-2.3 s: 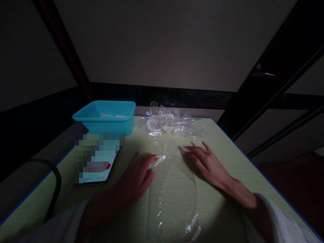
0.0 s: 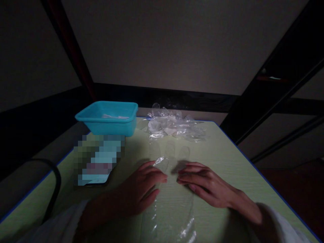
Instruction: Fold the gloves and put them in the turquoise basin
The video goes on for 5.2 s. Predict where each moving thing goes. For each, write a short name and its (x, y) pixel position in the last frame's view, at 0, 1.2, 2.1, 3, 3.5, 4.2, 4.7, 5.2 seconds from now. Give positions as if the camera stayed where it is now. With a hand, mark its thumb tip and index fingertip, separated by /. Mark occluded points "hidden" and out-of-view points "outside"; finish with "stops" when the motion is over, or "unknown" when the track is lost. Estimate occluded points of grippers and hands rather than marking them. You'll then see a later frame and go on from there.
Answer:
clear plastic glove: (170, 189) (171, 191) (171, 189) (173, 185) (174, 178) (173, 191) (173, 184) (175, 186)
left hand: (155, 189)/(167, 185) (151, 169)/(158, 158) (154, 197)/(159, 204) outside/(160, 205) (158, 196)/(163, 186) (162, 203)/(169, 192) (158, 205)/(163, 197) (161, 205)/(166, 194)
right hand: (189, 186)/(177, 183) (187, 157)/(177, 148) outside (208, 212)/(210, 216) (206, 201)/(212, 201) (214, 238)/(209, 230) (164, 240)/(174, 230) (154, 241)/(165, 242)

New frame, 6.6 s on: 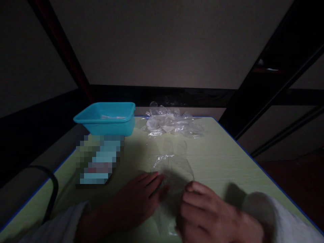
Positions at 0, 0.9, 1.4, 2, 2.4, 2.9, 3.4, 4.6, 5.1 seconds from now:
clear plastic glove: (173, 185) (175, 188) (175, 185) (174, 182) (170, 178) (169, 174) stops
left hand: (159, 196)/(166, 188) (159, 197)/(167, 187) (155, 196)/(168, 189) (149, 188)/(161, 185) (151, 170)/(156, 177) unknown
right hand: (178, 223)/(194, 231) (199, 187)/(191, 185) (200, 182)/(191, 183) (199, 184)/(195, 190) (190, 178)/(192, 176) (184, 173)/(190, 175) (182, 160)/(188, 171) (189, 173)/(188, 166) (189, 174)/(187, 165)

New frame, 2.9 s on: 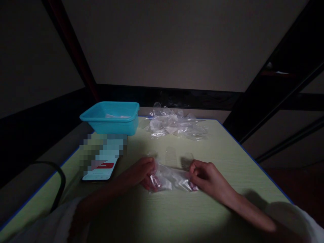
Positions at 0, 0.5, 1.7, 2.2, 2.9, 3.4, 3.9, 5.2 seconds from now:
right hand: (186, 176)/(192, 178) (184, 163)/(190, 173) (191, 176)/(190, 168) (191, 177)/(189, 168) (192, 176)/(187, 176) (194, 178)/(186, 181) (191, 179)/(185, 181) (181, 199)/(177, 163)

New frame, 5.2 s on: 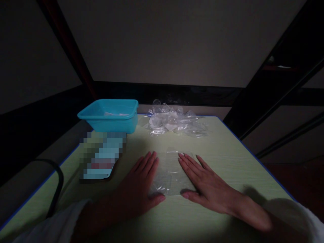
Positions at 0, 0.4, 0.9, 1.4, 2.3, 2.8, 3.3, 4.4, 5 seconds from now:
clear plastic glove: (171, 174) (172, 174) (173, 172) (173, 168) (177, 169) (174, 179) (169, 182) stops
left hand: (158, 195)/(159, 161) (155, 196)/(165, 180) (162, 201)/(168, 185) (160, 192)/(166, 183) (154, 174)/(159, 176) (156, 164)/(151, 174) (157, 161)/(152, 168) (155, 161)/(151, 160) (149, 175)/(150, 150)
right hand: (181, 195)/(177, 161) (190, 202)/(179, 189) (191, 190)/(186, 193) (192, 178)/(185, 182) (198, 168)/(196, 175) (195, 166)/(199, 175) (187, 164)/(187, 157) (192, 170)/(191, 168) (191, 166)/(182, 157)

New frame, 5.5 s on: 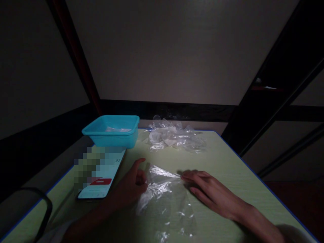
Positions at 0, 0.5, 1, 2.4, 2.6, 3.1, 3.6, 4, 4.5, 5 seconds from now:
clear plastic glove: (166, 199) (163, 199) (164, 199) (169, 189) (168, 200) stops
left hand: (146, 185)/(146, 161) (148, 175)/(145, 156) (147, 169)/(143, 158) (142, 173)/(144, 170) (142, 173)/(144, 170) (144, 179)/(150, 170) (145, 181)/(149, 167) (148, 186)/(154, 174) (149, 199)/(161, 191) (151, 209)/(164, 209)
right hand: (190, 190)/(180, 180) (192, 199)/(180, 194) (172, 176)/(161, 168) (188, 207)/(177, 169) (189, 221)/(177, 177) unknown

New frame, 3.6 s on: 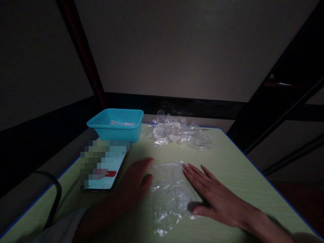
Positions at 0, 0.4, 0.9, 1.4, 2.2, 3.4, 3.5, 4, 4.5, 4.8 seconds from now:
clear plastic glove: (172, 194) (174, 194) (175, 193) (173, 192) (172, 193) (173, 181) (172, 181) (171, 176) stops
left hand: (149, 175)/(153, 161) (152, 180)/(158, 168) (154, 193)/(165, 186) (156, 202)/(169, 203) (151, 186)/(158, 183) (143, 186)/(155, 185) (142, 184)/(155, 182) (139, 192)/(154, 173) (149, 182)/(153, 168) (148, 182)/(152, 164)
right hand: (191, 213)/(182, 171) (183, 191)/(177, 165) (189, 196)/(179, 176) (201, 218)/(201, 222) (198, 213)/(198, 218) (196, 193)/(186, 193) (196, 192)/(187, 193) (192, 180)/(198, 188) (188, 173)/(192, 177) (188, 174)/(191, 177)

